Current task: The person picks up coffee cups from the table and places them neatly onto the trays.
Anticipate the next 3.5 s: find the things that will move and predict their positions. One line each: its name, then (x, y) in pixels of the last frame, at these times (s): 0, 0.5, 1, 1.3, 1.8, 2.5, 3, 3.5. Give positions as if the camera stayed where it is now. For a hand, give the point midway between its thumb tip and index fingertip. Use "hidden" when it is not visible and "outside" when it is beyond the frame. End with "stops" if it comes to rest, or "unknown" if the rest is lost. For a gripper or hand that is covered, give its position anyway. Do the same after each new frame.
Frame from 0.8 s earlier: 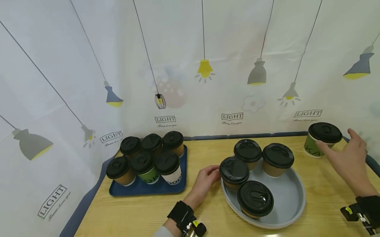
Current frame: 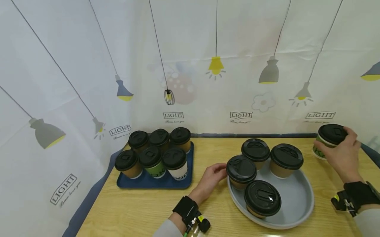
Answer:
green paper coffee cup with black lid: (329, 140) (332, 143) (339, 151) (340, 159) (336, 173) (302, 188) stops
right hand: (327, 134) (330, 136) (338, 143) (340, 152) (333, 166) (297, 182) (295, 183) (319, 182)

